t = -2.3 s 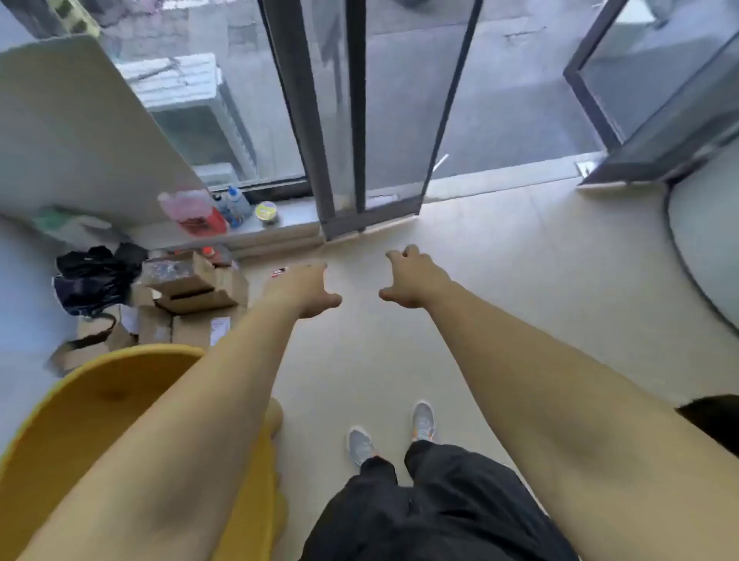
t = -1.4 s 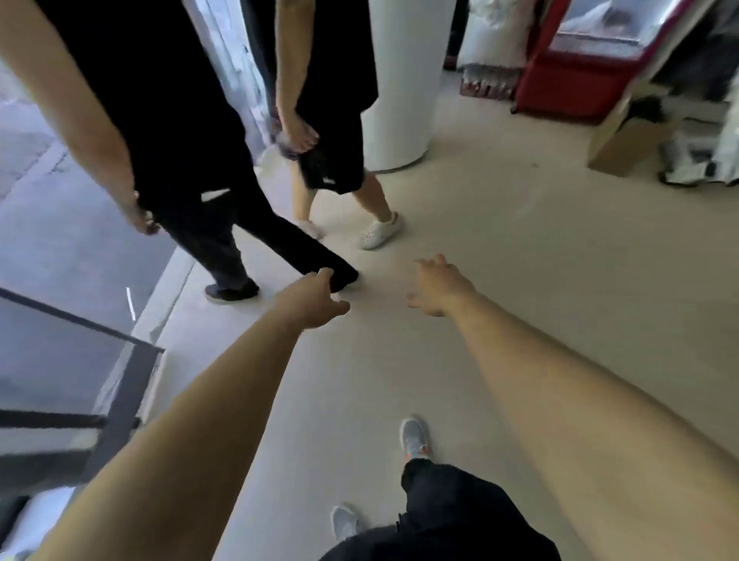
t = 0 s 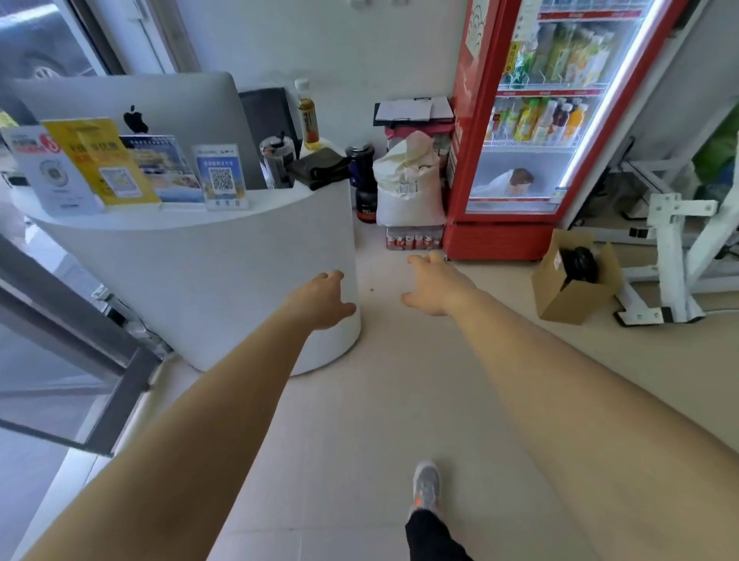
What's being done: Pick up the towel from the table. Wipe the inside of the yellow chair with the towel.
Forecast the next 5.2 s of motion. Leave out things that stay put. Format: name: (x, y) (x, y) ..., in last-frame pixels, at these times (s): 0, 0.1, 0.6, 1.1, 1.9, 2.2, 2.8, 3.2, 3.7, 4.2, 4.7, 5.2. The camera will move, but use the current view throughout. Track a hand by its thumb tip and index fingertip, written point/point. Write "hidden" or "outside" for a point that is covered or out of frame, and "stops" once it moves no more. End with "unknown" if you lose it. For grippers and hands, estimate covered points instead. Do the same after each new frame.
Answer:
grey and green towel: (319, 168) (319, 168) (319, 168) (320, 167) (351, 224) (379, 333) outside outside hidden hidden hidden hidden
left hand: (355, 303)/(339, 271) (356, 268)/(340, 240) (343, 178)/(323, 156) (335, 190)/(321, 170) (341, 218)/(325, 223) (361, 344)/(359, 370) outside outside unknown
right hand: (403, 298)/(411, 261) (398, 263)/(406, 230) (364, 172)/(365, 155) (340, 182)/(332, 161) (337, 201)/(354, 216) (367, 320)/(375, 335) outside unknown

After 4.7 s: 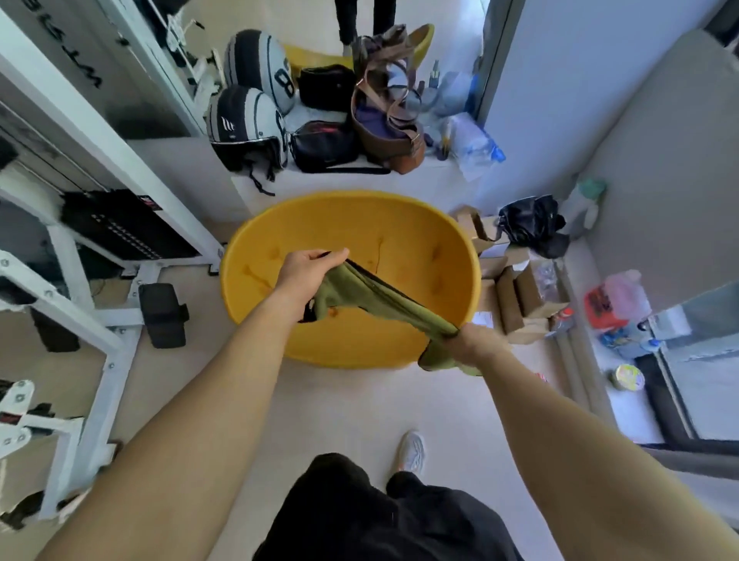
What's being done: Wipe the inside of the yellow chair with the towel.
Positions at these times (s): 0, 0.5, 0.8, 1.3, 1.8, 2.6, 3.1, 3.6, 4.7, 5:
grey and green towel: (383, 302) (392, 186) (399, 221) (410, 291) (409, 283) (389, 337) (378, 317) (420, 260) (415, 321) (393, 248)
left hand: (351, 250)/(345, 266) (358, 190)/(356, 196) (381, 245)/(388, 237) (409, 301)/(396, 294) (411, 309)/(409, 296) (380, 354)/(384, 354) (378, 342)/(378, 329) (436, 269)/(431, 259) (408, 345)/(414, 341) (395, 271)/(385, 255)
right hand: (444, 341)/(456, 347) (428, 165)/(431, 159) (441, 231)/(437, 220) (422, 311)/(412, 291) (426, 294)/(418, 281) (413, 357)/(402, 349) (396, 335)/(388, 318) (432, 251)/(430, 247) (435, 336)/(429, 326) (409, 239)/(403, 236)

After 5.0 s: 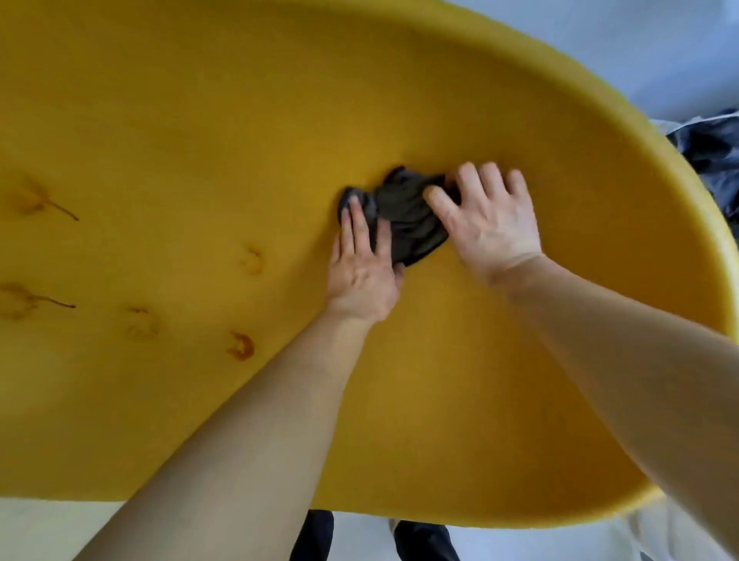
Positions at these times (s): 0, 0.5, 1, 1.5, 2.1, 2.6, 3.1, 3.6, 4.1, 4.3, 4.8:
grey and green towel: (404, 213) (366, 311) (428, 216) (494, 202) (353, 441) (228, 260) (246, 337) (282, 425) (110, 360) (157, 307) outside
left hand: (399, 271)/(378, 220) (351, 352)/(348, 326) (423, 260)/(418, 213) (476, 259)/(455, 197) (327, 440)/(317, 440) (219, 281)/(216, 277) (239, 360)/(234, 358) (249, 454)/(247, 445) (56, 387)/(69, 369) outside outside
right hand: (464, 202)/(444, 186) (394, 349)/(383, 332) (470, 218)/(463, 208) (532, 233)/(525, 206) (378, 454)/(357, 408) (247, 289)/(246, 247) (280, 338)/(261, 314) (285, 478)/(301, 421) (153, 348)/(151, 351) (160, 322)/(188, 300) outside

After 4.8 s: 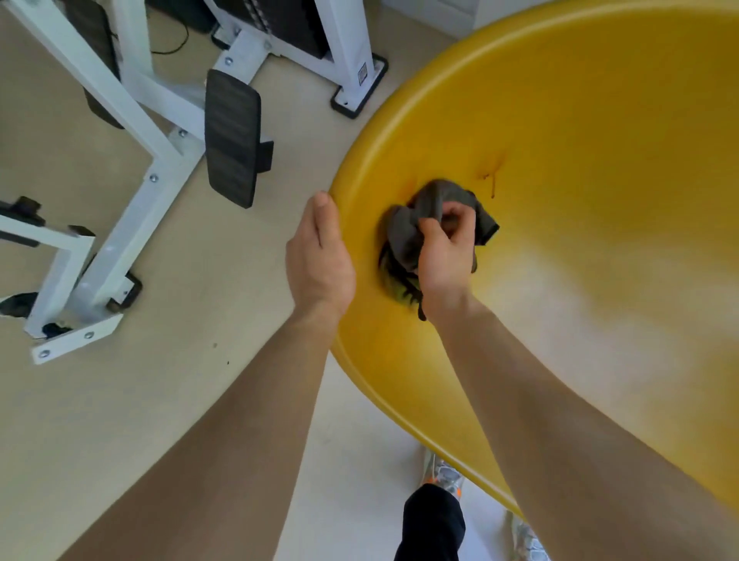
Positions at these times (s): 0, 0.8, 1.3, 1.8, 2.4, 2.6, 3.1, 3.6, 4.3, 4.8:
grey and green towel: (427, 231) (405, 251) (407, 253) (485, 353) (583, 82) (500, 236) (550, 136) outside (658, 122) (539, 306)
left hand: (326, 194)/(352, 206) (325, 189)/(335, 190) (321, 195)/(328, 185) (424, 291)/(417, 231) (515, 115)/(545, 52) (486, 125)/(524, 24) (505, 125)/(523, 68) (571, 206)/(611, 142) (593, 145)/(648, 89) (538, 118)/(601, 10)
right hand: (425, 220)/(434, 213) (361, 288)/(378, 281) (385, 244)/(403, 243) (477, 395)/(502, 357) (529, 123)/(570, 79) (455, 258)/(480, 235) (497, 151)/(535, 129) outside (665, 108)/(682, 126) (548, 294)/(567, 304)

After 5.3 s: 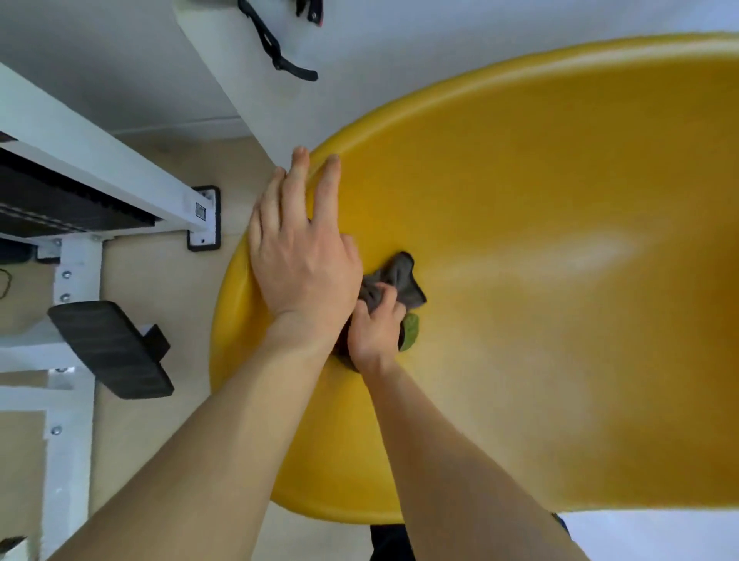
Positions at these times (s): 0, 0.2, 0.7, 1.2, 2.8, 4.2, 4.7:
grey and green towel: (385, 303) (345, 392) (232, 481) (147, 420) (267, 344) (343, 472) (445, 479)
left hand: (333, 231)/(326, 157) (321, 240)/(303, 162) (147, 430)/(184, 410) outside (236, 307)/(197, 298) (330, 513)/(308, 499) (442, 526)/(437, 517)
right hand: (358, 299)/(371, 286) (346, 353)/(354, 339) (257, 410)/(193, 426) (239, 341)/(230, 346) (251, 220)/(252, 177) (360, 529)/(325, 492) (483, 513)/(461, 479)

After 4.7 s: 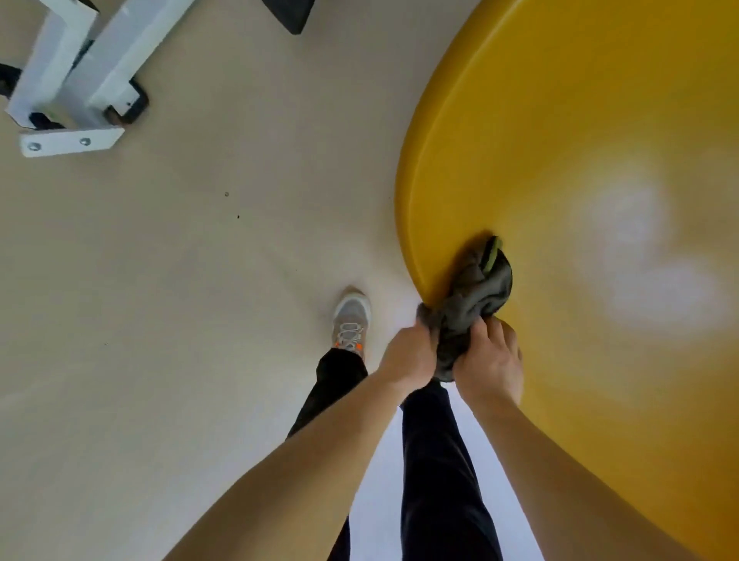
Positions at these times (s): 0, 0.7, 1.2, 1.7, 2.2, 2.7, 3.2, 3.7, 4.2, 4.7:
grey and green towel: (465, 307) (444, 264) (449, 309) outside outside outside outside outside outside outside
left hand: (434, 325)/(425, 320) (397, 250)/(402, 243) (403, 283)/(406, 294) outside outside outside outside outside outside outside
right hand: (468, 348)/(473, 319) (443, 298)/(451, 282) (459, 312)/(471, 302) outside outside outside outside outside outside outside

